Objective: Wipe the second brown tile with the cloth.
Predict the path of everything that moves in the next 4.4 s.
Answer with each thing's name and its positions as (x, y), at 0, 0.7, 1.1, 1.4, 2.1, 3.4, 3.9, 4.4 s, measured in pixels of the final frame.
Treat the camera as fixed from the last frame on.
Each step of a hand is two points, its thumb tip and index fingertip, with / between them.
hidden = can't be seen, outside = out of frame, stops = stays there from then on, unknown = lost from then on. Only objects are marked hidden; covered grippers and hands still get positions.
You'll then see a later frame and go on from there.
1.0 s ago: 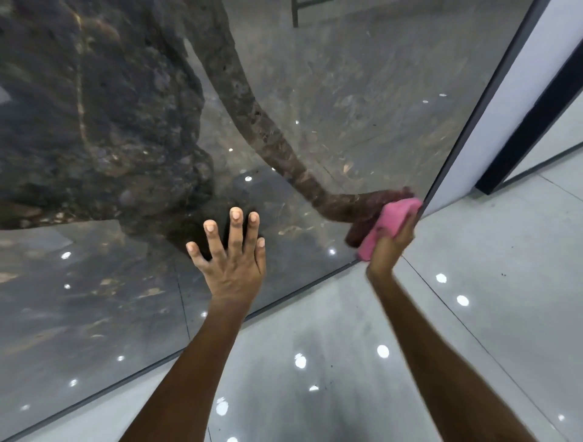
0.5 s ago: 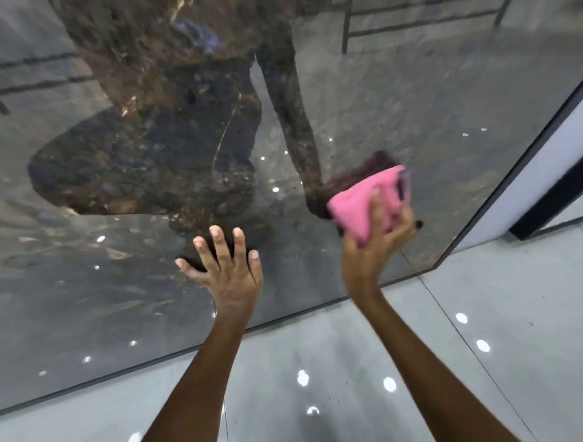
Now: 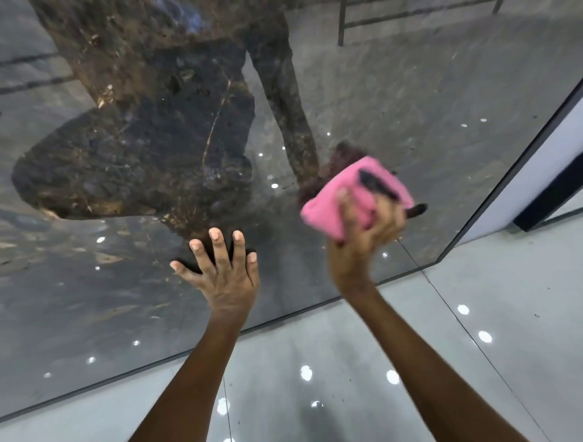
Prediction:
pink cloth with black edge: (357, 198) (361, 283) (411, 260) (306, 288) (369, 142) (323, 287) outside outside
left hand: (250, 253)/(229, 233) (250, 254)/(228, 236) (250, 255)/(229, 237) (237, 268)/(227, 237) (149, 257)/(97, 234) (154, 262)/(106, 244) outside unknown
right hand: (350, 207)/(347, 187) (350, 290)/(366, 273) (405, 258)/(410, 255) (299, 293)/(318, 273) (325, 180)/(346, 141) (317, 283)/(353, 276) (386, 3)/outside unknown

